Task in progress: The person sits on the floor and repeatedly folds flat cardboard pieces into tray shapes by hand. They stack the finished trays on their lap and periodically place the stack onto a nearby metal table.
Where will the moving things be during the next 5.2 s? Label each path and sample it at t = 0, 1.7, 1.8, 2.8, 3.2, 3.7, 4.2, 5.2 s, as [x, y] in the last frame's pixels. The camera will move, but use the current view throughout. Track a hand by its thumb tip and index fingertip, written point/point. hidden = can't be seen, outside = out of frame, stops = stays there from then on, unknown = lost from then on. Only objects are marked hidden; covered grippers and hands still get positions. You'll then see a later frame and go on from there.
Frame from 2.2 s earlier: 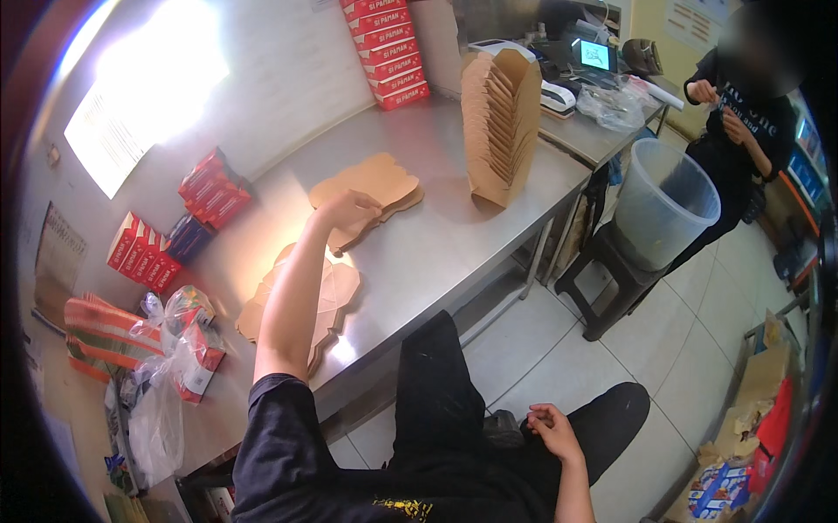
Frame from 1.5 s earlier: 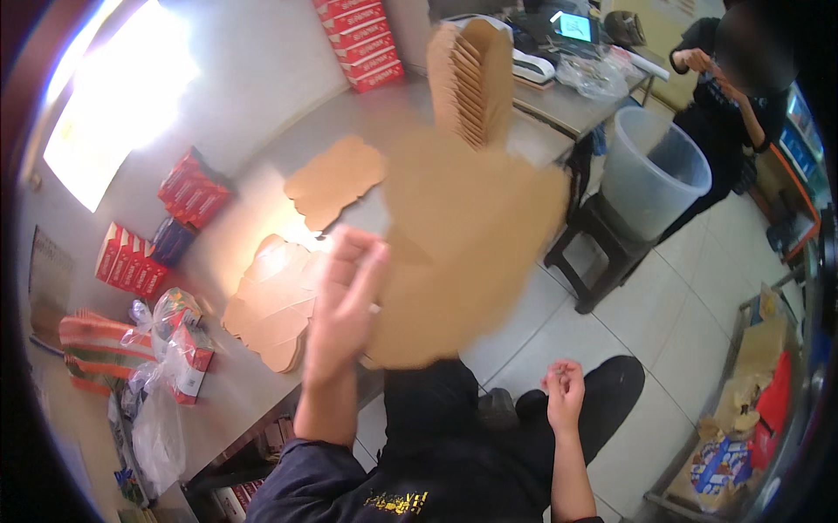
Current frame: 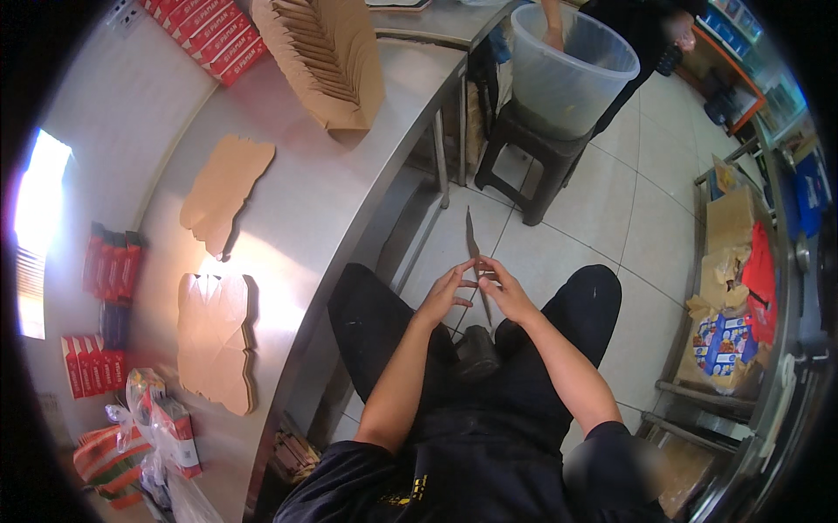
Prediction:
brown cardboard tray blank: [474, 255] [473, 273] [473, 273] [482, 306] [463, 269] [475, 284] [476, 270] [494, 306]
left hand: [469, 276]/[471, 258] [440, 262]/[439, 265] [437, 261]/[437, 264] [475, 284]/[470, 275] [428, 258]/[429, 258] [476, 283]/[470, 264] [443, 261]/[439, 263] [475, 280]/[469, 280]
right hand: [475, 283]/[477, 262] [486, 276]/[493, 274] [484, 280]/[490, 278] [486, 278]/[497, 263] [483, 284]/[489, 285] [488, 279]/[489, 275] [486, 282]/[494, 273] [492, 274]/[508, 260]

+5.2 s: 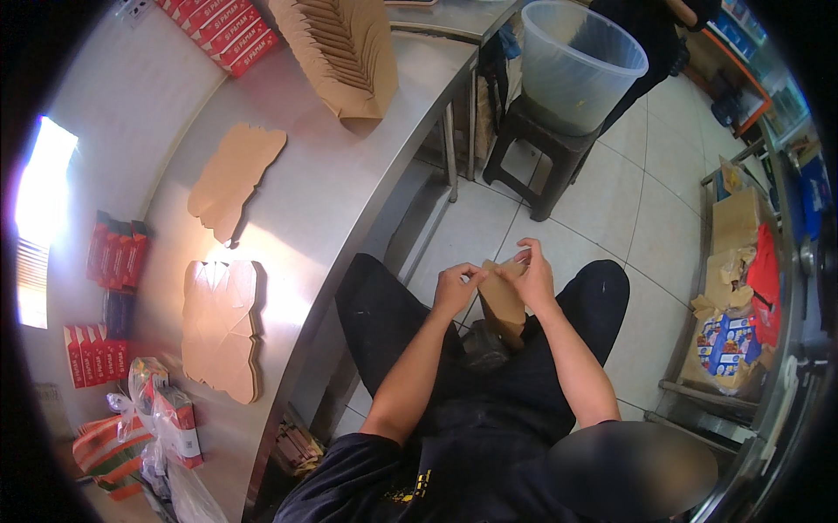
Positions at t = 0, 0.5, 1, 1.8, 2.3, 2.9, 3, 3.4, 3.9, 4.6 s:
brown cardboard tray blank: [501, 298] [491, 247] [496, 262] [480, 278] [481, 284] [479, 289] [479, 289] [483, 296] [483, 298] [465, 259]
left hand: [482, 273]/[477, 272] [467, 262]/[465, 264] [476, 270]/[455, 254] [485, 271]/[487, 267] [482, 272]/[485, 268] [480, 275]/[484, 270] [479, 276]/[483, 270] [482, 281]/[487, 275] [471, 272]/[489, 275] [462, 260]/[469, 252]
right hand: [500, 266]/[516, 252] [526, 253]/[526, 238] [519, 251]/[524, 246] [493, 266]/[503, 259] [497, 263]/[501, 261] [496, 266]/[497, 263] [497, 268]/[497, 265] [496, 278]/[503, 272] [490, 273]/[502, 270] [483, 284]/[489, 275]

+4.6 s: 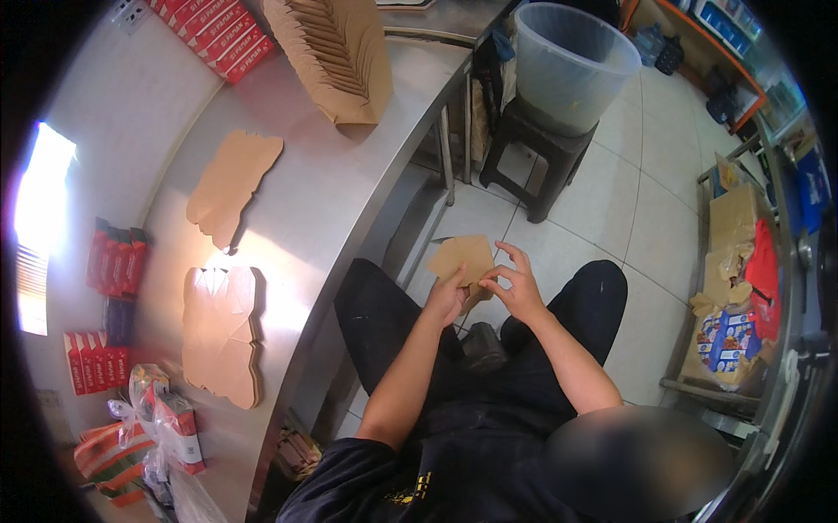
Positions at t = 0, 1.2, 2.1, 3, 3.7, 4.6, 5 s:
brown cardboard tray blank: [463, 261] [474, 266] [461, 270] [492, 284] [474, 265] [473, 266] [481, 274]
left hand: [461, 263]/[468, 255] [455, 265]/[476, 260] [457, 268]/[473, 261] [495, 316]/[496, 292] [472, 272]/[475, 267] [456, 263]/[475, 255] [467, 270]/[481, 267]
right hand: [482, 286]/[488, 277] [492, 269]/[498, 256] [489, 280]/[493, 262] [507, 264]/[507, 265] [490, 278]/[499, 278] [493, 270]/[501, 254] [488, 277]/[503, 257]

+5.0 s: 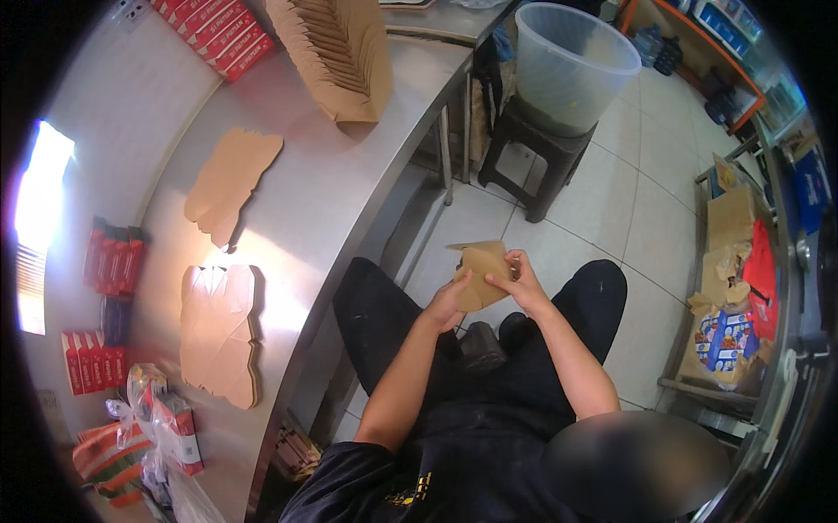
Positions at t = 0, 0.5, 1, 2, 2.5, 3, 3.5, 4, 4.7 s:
brown cardboard tray blank: [481, 273] [485, 288] [482, 298] [480, 290] [477, 290] [479, 292] [479, 309] [488, 258] [484, 252]
left hand: [466, 269]/[480, 266] [470, 269]/[484, 269] [470, 272]/[484, 278] [479, 290]/[482, 280] [479, 290]/[482, 279] [480, 292]/[484, 281] [481, 304]/[487, 293] [470, 271]/[461, 267] [475, 279]/[465, 273]
right hand: [487, 276]/[502, 256] [493, 270]/[493, 258] [489, 276]/[495, 275] [489, 275]/[495, 268] [483, 277]/[492, 265] [487, 276]/[490, 272] [490, 303]/[499, 291] [495, 271]/[517, 262] [537, 246]/[533, 247]

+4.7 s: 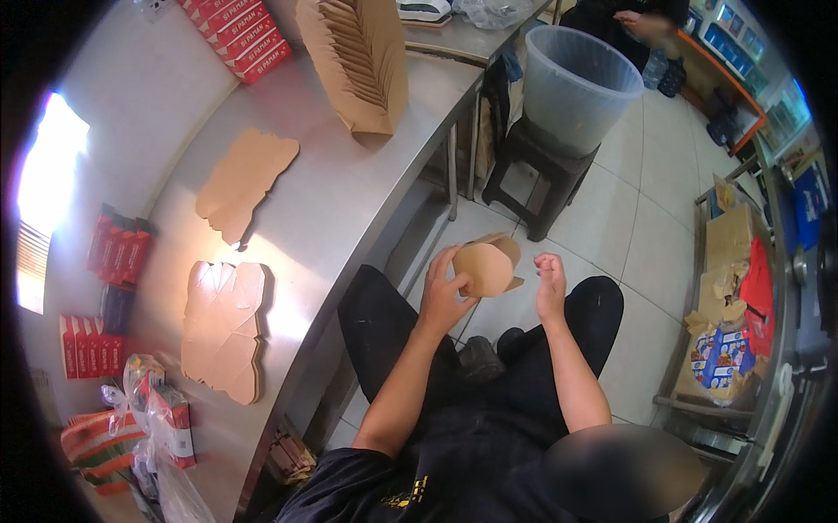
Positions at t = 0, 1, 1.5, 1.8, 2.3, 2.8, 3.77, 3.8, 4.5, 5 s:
brown cardboard tray blank: [487, 265] [531, 255] [712, 236] [681, 263] [642, 265] [645, 327] [618, 328] [617, 327] [590, 362] [587, 360]
stack of nested cardboard trays: [356, 61] [350, 48] [561, 213] [562, 250] [554, 256] [561, 290] [547, 309] [548, 309] [527, 368] [524, 366]
left hand: [478, 291]/[468, 284] [388, 78]/[310, 69] [508, 256]/[503, 184] [518, 286]/[528, 220] [504, 294]/[510, 232] [509, 310]/[521, 265] [504, 336]/[522, 283] [503, 339]/[521, 285] [478, 398]/[488, 334] [477, 394]/[490, 331]
right hand: [539, 261]/[534, 262] [530, 260]/[530, 249] [695, 265]/[694, 258] [661, 287]/[663, 275] [621, 300]/[611, 286] [592, 323]/[591, 281] [569, 314]/[556, 296] [569, 316]/[555, 297] [530, 372]/[520, 361] [528, 370]/[517, 353]

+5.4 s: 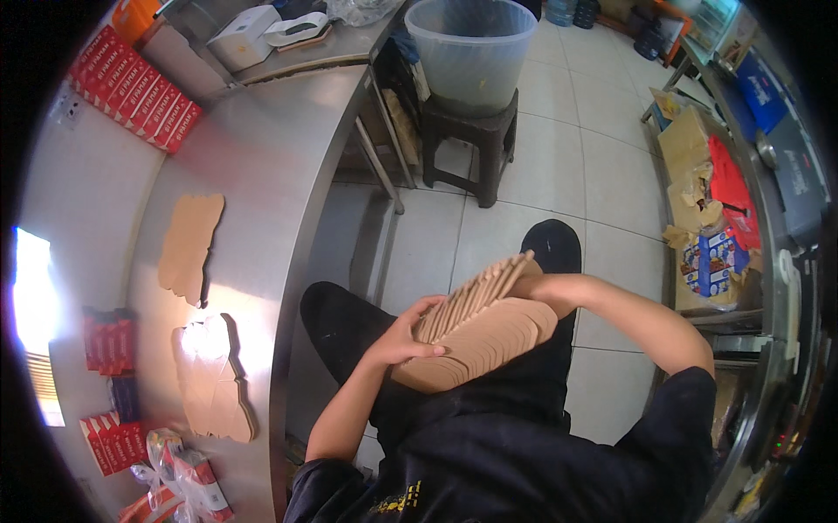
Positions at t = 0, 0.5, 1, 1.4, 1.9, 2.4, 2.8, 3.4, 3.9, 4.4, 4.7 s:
brown cardboard tray blank: [534, 294] [375, 89] [221, 46] [223, 43] [223, 43] [223, 43] [223, 43] hidden hidden hidden hidden
stack of nested cardboard trays: [477, 327] [357, 176] [233, 104] [238, 109] stops
brown cardboard tray blank: [190, 246] [190, 246] [190, 246] [190, 246] [187, 242] [102, 235] [345, 277] [414, 280] [412, 272] [420, 310] [429, 317]
left hand: [447, 354]/[447, 299] [368, 246]/[316, 192] [281, 125]/[222, 131] [218, 250]/[198, 244] [207, 245]/[202, 245] [105, 267]/[104, 280] [300, 298]/[297, 280] [374, 280]/[335, 266] [405, 294]/[404, 265] [424, 300]/[412, 283] [402, 292]/[399, 291]
right hand: [519, 331]/[487, 309] [552, 192]/[549, 193] [483, 274]/[482, 257] [481, 281]/[479, 265] [482, 285]/[481, 271] [478, 286]/[476, 272] [506, 238]/[510, 228] [477, 268]/[469, 262] [413, 296]/[415, 262] [430, 302]/[422, 288] [428, 286]/[441, 258]

